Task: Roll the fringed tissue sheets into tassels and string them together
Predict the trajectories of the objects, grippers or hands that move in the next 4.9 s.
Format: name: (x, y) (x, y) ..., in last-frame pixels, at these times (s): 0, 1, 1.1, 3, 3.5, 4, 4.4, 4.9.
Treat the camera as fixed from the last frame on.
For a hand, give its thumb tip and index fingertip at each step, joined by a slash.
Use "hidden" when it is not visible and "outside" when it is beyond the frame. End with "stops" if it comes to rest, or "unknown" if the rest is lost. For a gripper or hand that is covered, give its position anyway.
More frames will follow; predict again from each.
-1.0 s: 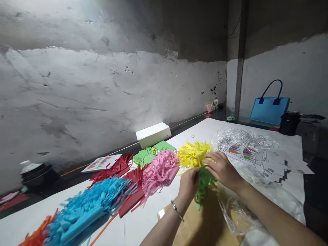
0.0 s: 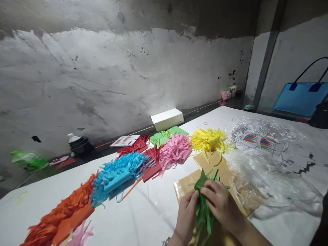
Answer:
stack of green fringed tissue: (204, 204) (206, 205) (206, 203) (205, 225) (197, 244) (183, 226) (160, 239) (169, 220)
left hand: (200, 189)/(205, 197) (199, 190)/(204, 201) (198, 190)/(203, 200) (196, 215)/(196, 203) unknown
right hand: (207, 191)/(201, 192) (206, 189)/(208, 197) (207, 188)/(207, 193) (215, 216)/(206, 210) (196, 203)/(200, 209) (207, 212)/(195, 204) (197, 227)/(198, 229) (210, 198)/(207, 200)

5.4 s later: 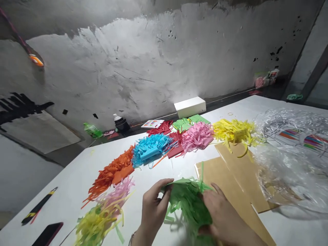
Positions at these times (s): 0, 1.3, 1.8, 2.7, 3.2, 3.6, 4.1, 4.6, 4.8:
stack of green fringed tissue: (187, 202) (181, 156) (252, 103) (259, 131) stops
light green fringed tissue sheet: hidden (196, 198) (197, 204) (201, 221) (176, 238) (181, 241) outside (218, 213) (197, 233)
brown kraft paper packet: (228, 195) (228, 195) (228, 195) (228, 195) (237, 176) (230, 175) stops
left hand: (168, 187)/(172, 182) (178, 140)/(177, 140) (256, 97)/(253, 93) (181, 208)/(187, 202) (151, 237)/(160, 224) outside/(177, 238) (172, 218)/(194, 227) outside/(188, 245) (144, 241)/(144, 223)
right hand: (200, 224)/(200, 204) (204, 204)/(206, 182) unknown

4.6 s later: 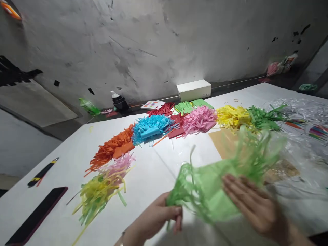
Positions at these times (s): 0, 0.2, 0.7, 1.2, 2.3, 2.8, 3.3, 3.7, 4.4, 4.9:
light green fringed tissue sheet: (218, 186) (194, 202) (196, 202) (193, 197) (191, 197) (194, 201) (193, 201) (191, 200) (191, 203) (190, 199)
left hand: (184, 212)/(187, 210) (145, 205)/(145, 190) (191, 227)/(193, 203) (188, 232)/(187, 202) (182, 215)/(187, 214) (187, 222)/(188, 220) (177, 200)/(180, 207) (176, 189)/(177, 194) (179, 204)/(182, 207) (180, 191)/(180, 199)
right hand: (240, 198)/(221, 187) (210, 207)/(197, 199) (235, 201)/(233, 184) (202, 210)/(200, 195) (207, 212)/(199, 210) (206, 211)/(210, 218) (201, 192)/(201, 198) (198, 197)/(193, 199) (200, 199)/(197, 204) (195, 199)/(191, 207)

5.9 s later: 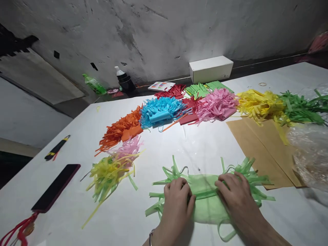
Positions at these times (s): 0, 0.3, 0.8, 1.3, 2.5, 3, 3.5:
light green fringed tissue sheet: (206, 195) (205, 196) (207, 197) (207, 196) (206, 180) (204, 177) (204, 177)
light green fringed tissue sheet: hidden hidden hidden hidden hidden (266, 208) (325, 226)
left hand: (188, 194)/(192, 197) (196, 196)/(198, 202) (196, 196)/(199, 201) (196, 195)/(200, 200) (220, 228)/(226, 221) unknown
right hand: (221, 187)/(216, 189) (212, 194)/(214, 204) (223, 195)/(215, 200) (220, 191)/(215, 198) unknown

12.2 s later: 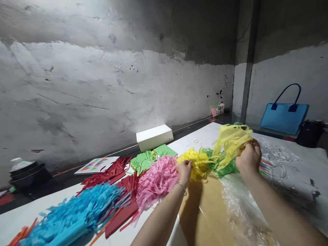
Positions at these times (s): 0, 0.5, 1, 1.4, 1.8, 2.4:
yellow fringed tissue sheet: (231, 145) (210, 241) hidden hidden hidden hidden
left hand: (191, 158)/(189, 157) outside/(199, 227) unknown
right hand: (242, 136)/(241, 134) (218, 245)/(196, 241) unknown

